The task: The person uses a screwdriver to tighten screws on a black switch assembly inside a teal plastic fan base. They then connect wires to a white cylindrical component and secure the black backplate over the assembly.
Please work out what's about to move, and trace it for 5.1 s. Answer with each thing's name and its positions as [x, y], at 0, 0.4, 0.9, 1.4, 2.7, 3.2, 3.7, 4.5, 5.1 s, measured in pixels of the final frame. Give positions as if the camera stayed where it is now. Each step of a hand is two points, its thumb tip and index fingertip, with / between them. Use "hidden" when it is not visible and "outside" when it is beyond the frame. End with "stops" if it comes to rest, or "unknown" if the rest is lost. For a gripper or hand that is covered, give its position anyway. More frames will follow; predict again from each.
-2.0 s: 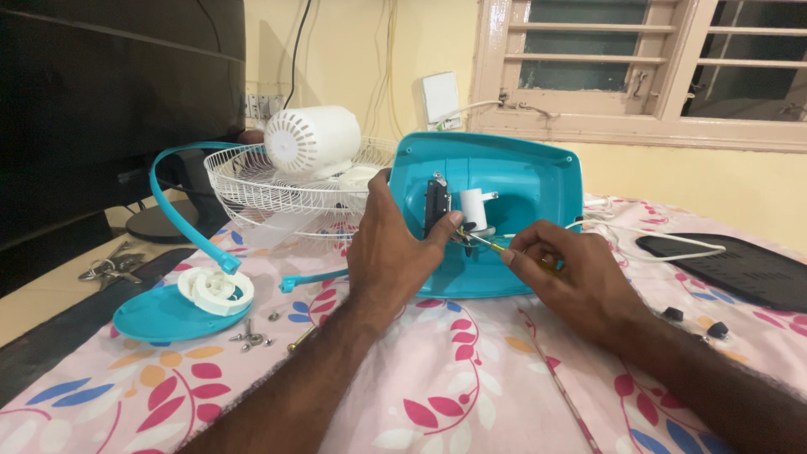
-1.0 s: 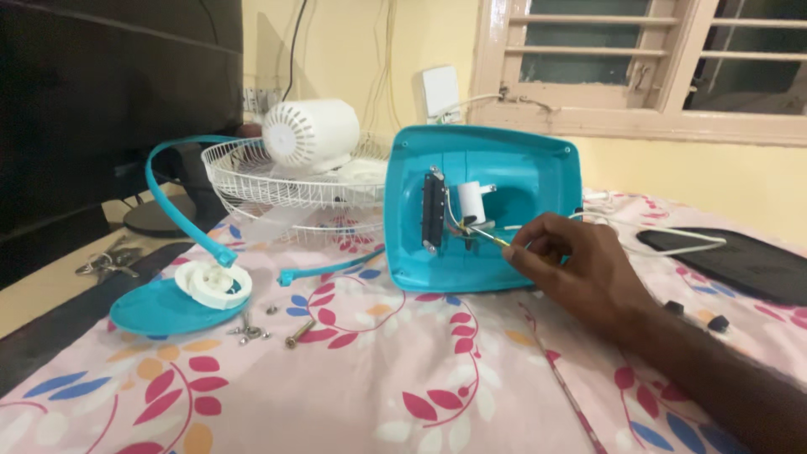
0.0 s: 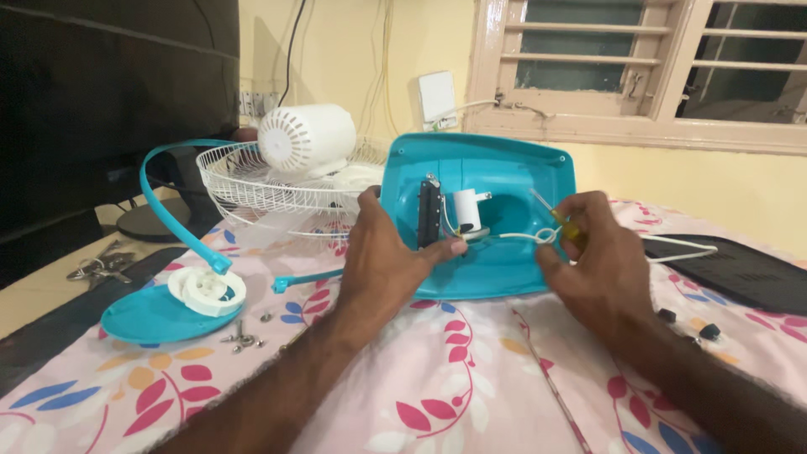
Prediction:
yellow-handled screwdriver: [564, 224] [600, 232] [597, 238] [625, 217] [733, 310] stops
white power cord: [555, 233] [570, 221] [581, 215] [585, 218] [598, 222] stops
right hand: [541, 245]/[564, 218] [568, 235]/[582, 222] [556, 240]/[588, 228] [585, 227]/[617, 211] [673, 305]/[666, 310] [665, 311]/[659, 299] [672, 293]/[668, 294] [704, 304]/[692, 294] [712, 336]/[696, 318]

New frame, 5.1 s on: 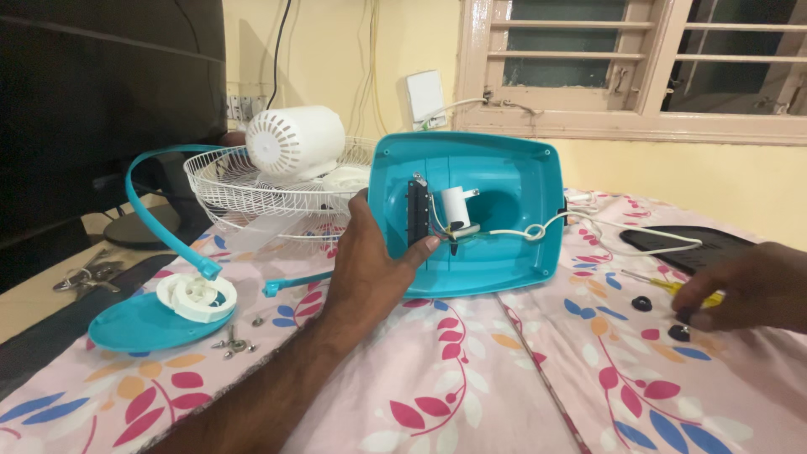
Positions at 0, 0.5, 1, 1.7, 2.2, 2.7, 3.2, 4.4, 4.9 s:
black rubber foot: [685, 315] [616, 301] [616, 293] [624, 307] [624, 313] [616, 303] stops
black rubber foot: [680, 333] [680, 333] [680, 333] [680, 333] [680, 333] [680, 333] [698, 332] [624, 315] [623, 314]
right hand: [699, 324]/[684, 307] [623, 296]/[621, 293] [617, 285]/[611, 290] [626, 299]/[624, 307] [631, 306]/[622, 305] [699, 321]/[687, 320] [707, 341]/[697, 327] [636, 312]/[632, 309] [705, 236]/[698, 249]

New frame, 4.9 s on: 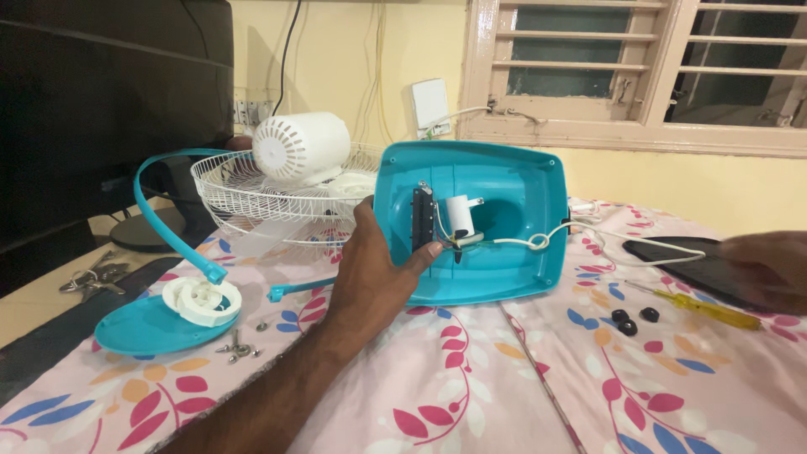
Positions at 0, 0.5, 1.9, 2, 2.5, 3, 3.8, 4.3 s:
black vented backplate: [709, 267] [699, 261] [644, 90] [614, 103] [503, 201] [484, 216] [477, 231] [467, 232]
teal plastic fan base: [470, 223] [471, 222] [471, 223] [472, 224] [419, 268] [419, 268] [399, 147] [421, 144]
left hand: [439, 246]/[384, 198] [437, 247]/[383, 199] [435, 247]/[382, 204] [436, 245]/[384, 200] [352, 186]/[348, 195] [396, 206]/[380, 204] [403, 211]/[365, 200] [435, 244]/[375, 211]
right hand: [709, 249]/[702, 262] [706, 292]/[712, 284] [739, 101]/[732, 86] [733, 105]/[724, 86] [594, 134]/[571, 147] [564, 140]/[559, 144] [549, 134]/[551, 133] [534, 147]/[541, 142]

